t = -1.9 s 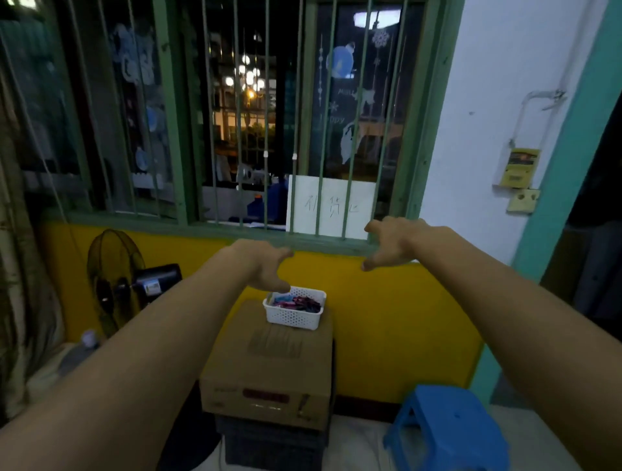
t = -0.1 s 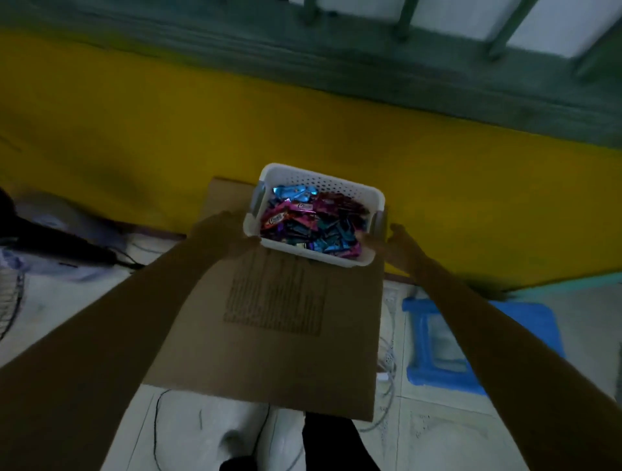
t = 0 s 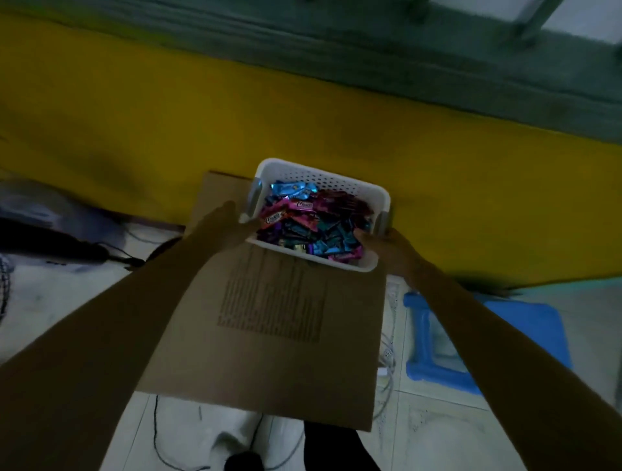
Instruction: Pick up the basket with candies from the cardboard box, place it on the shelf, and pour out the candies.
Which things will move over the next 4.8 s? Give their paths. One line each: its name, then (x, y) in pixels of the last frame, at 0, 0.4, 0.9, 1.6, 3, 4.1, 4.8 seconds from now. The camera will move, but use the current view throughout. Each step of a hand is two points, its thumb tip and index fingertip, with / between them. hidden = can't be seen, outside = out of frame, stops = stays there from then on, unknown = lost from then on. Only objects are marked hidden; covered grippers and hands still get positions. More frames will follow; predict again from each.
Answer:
white perforated plastic basket: (316, 215) (312, 222) (146, 390) hidden hidden outside outside
heap of mixed-color candies: (315, 222) (307, 227) (121, 428) hidden hidden outside outside
left hand: (262, 218)/(236, 206) (273, 223)/(256, 226) (77, 433)/(73, 437) unknown
right hand: (351, 232)/(356, 227) (349, 218)/(357, 221) (151, 396)/(184, 352) unknown

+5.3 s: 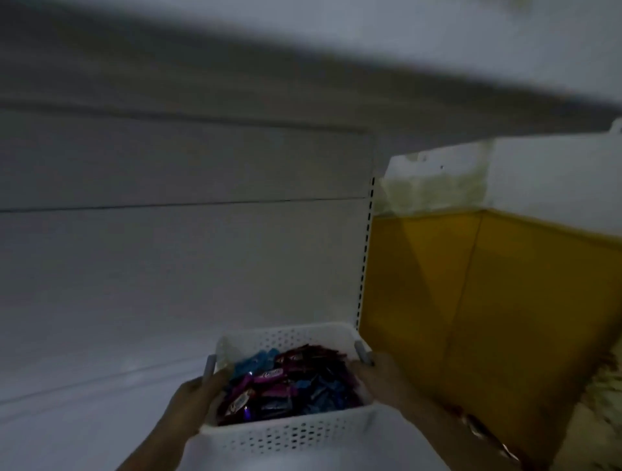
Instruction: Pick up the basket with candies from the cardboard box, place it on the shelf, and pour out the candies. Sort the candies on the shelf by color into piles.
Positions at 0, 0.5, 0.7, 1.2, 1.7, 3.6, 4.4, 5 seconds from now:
white perforated plastic basket: (280, 411) (290, 385) (289, 382) (294, 381) (312, 384) (185, 378) (283, 371) (349, 369)
heap of mixed-color candies: (261, 417) (281, 400) (275, 402) (273, 404) (295, 413) outside outside outside

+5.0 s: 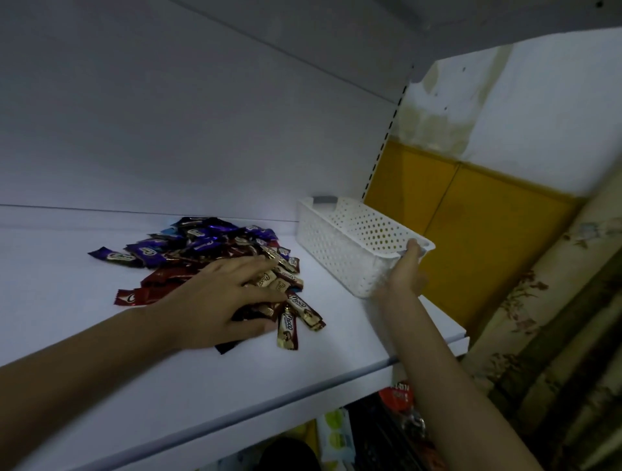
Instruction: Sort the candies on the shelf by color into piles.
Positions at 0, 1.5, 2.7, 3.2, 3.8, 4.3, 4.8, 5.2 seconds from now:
heap of mixed-color candies: (214, 270) (212, 260) (208, 256) stops
handful of mostly gold candies: hidden hidden (221, 195) (61, 208) outside outside hidden hidden
pink wrapped candy: hidden hidden hidden (92, 196) outside outside outside outside
gold wrapped candy: hidden hidden hidden (106, 185) outside hidden hidden hidden
gold wrapped candy: hidden hidden hidden (10, 166) outside hidden hidden hidden
left hand: (274, 324)/(290, 290) (227, 262)/(219, 223) (215, 207)/(223, 188) (81, 204)/(84, 193) outside outside outside outside
right hand: (407, 239)/(407, 261) (251, 247)/(262, 252) (274, 235)/(271, 242) (216, 245)/(222, 247) outside outside outside outside

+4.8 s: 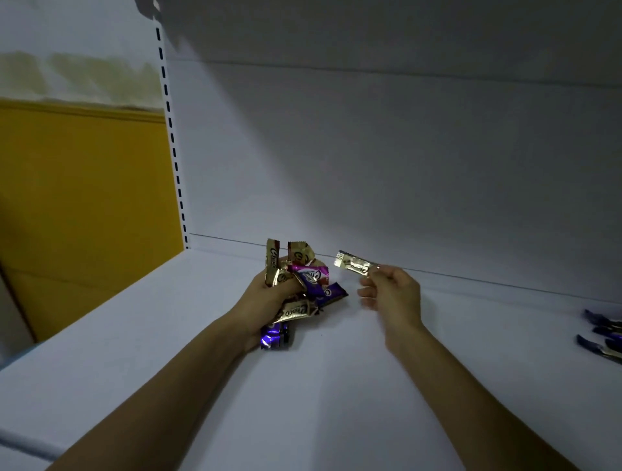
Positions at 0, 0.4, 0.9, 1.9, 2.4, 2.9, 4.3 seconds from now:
pink wrapped candy: (311, 274) (318, 280) (313, 275) (319, 279) (310, 274) (314, 280) (366, 339)
purple wrapped candy: (332, 293) (337, 300) (334, 302) (451, 304) (470, 314) stops
purple wrapped candy: (309, 286) (310, 288) (312, 290) (312, 291) (318, 287) (433, 295) hidden
gold wrapped candy: (356, 263) hidden hidden (335, 281) stops
left hand: (316, 284)/(323, 268) (317, 289)/(328, 276) (311, 287)/(322, 277) (309, 288)/(320, 280) (308, 289)/(322, 280) (306, 290)/(312, 289) (313, 292)/(321, 290)
right hand: (371, 274)/(365, 270) (357, 261)/(345, 270) (333, 267)/(324, 272) (468, 293)/(465, 282) (308, 297)/(311, 278) (430, 300)/(448, 286) (362, 284)/(373, 296)

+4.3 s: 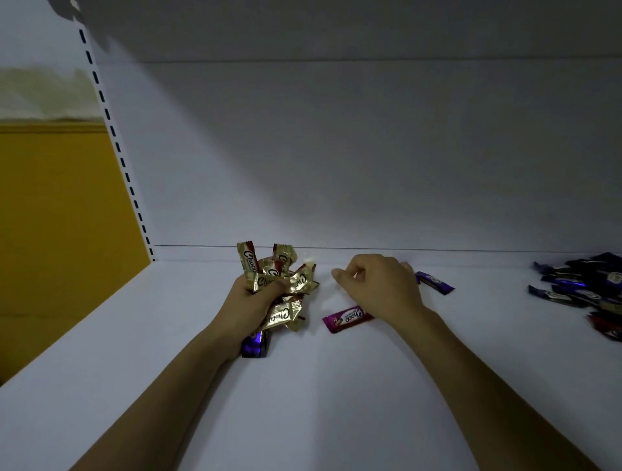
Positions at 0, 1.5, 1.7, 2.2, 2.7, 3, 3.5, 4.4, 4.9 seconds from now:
handful of mostly gold candies: (277, 291) (244, 283) (252, 282) (292, 320) (275, 295) (274, 294) (265, 291) (264, 291) (265, 297)
gold wrapped candy: hidden (302, 273) (342, 237) hidden hidden hidden hidden hidden hidden
gold wrapped candy: (249, 263) (210, 263) (219, 262) (280, 268) (325, 219) hidden hidden hidden hidden
gold wrapped candy: hidden hidden hidden hidden hidden (302, 266) (328, 234) hidden hidden
left hand: (287, 284)/(294, 282) (244, 270)/(247, 256) (252, 271)/(256, 258) (298, 291)/(309, 293) (273, 269)/(277, 254) (285, 267)/(282, 252) (271, 266)/(267, 252) (268, 262)/(265, 266) (275, 263)/(282, 271)
right hand: (333, 269)/(346, 279) (310, 258)/(310, 262) (346, 237)/(343, 237) (276, 261)/(279, 241) (332, 228)/(329, 220) (299, 262)/(298, 256) (340, 244)/(337, 227) (334, 246)/(329, 241) (280, 272)/(271, 266)

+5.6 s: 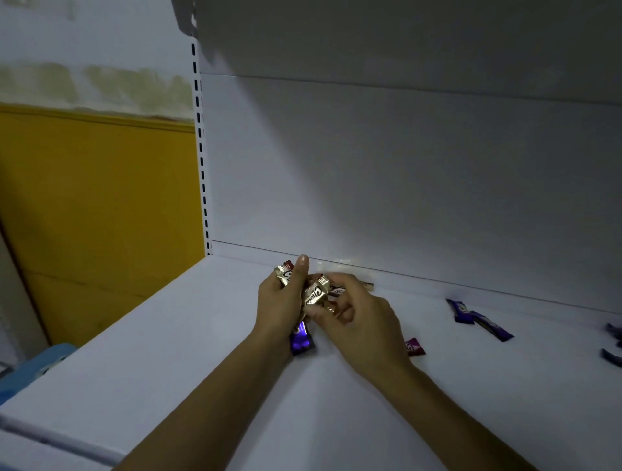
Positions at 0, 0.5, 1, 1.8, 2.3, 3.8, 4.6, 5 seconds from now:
handful of mostly gold candies: (301, 299) (303, 297) (282, 283) (327, 305) (336, 314) (319, 292) (311, 293) (316, 291)
purple wrapped candy: hidden hidden (295, 319) (381, 258) (439, 267) (497, 317) (497, 317) hidden
purple wrapped candy: hidden hidden hidden (362, 283) (361, 285) (462, 325) stops
purple wrapped candy: hidden hidden hidden hidden hidden hidden (352, 294) (451, 285)
gold wrapped candy: (317, 292) (384, 258) hidden hidden hidden hidden hidden hidden
gold wrapped candy: hidden hidden hidden (334, 326) (333, 345) (338, 298) hidden hidden
left hand: (306, 257)/(314, 280) (306, 261)/(313, 277) (278, 255)/(294, 269) (335, 277)/(341, 281) (346, 292)/(355, 290) (329, 281)/(333, 268) (323, 290)/(329, 288) (328, 291)/(331, 287)
right hand: (306, 305)/(319, 278) (384, 266)/(390, 263) (284, 329)/(307, 308) (379, 275)/(380, 264) (428, 279)/(432, 270) (344, 282)/(331, 292) (366, 285)/(367, 291) (462, 287)/(460, 287)

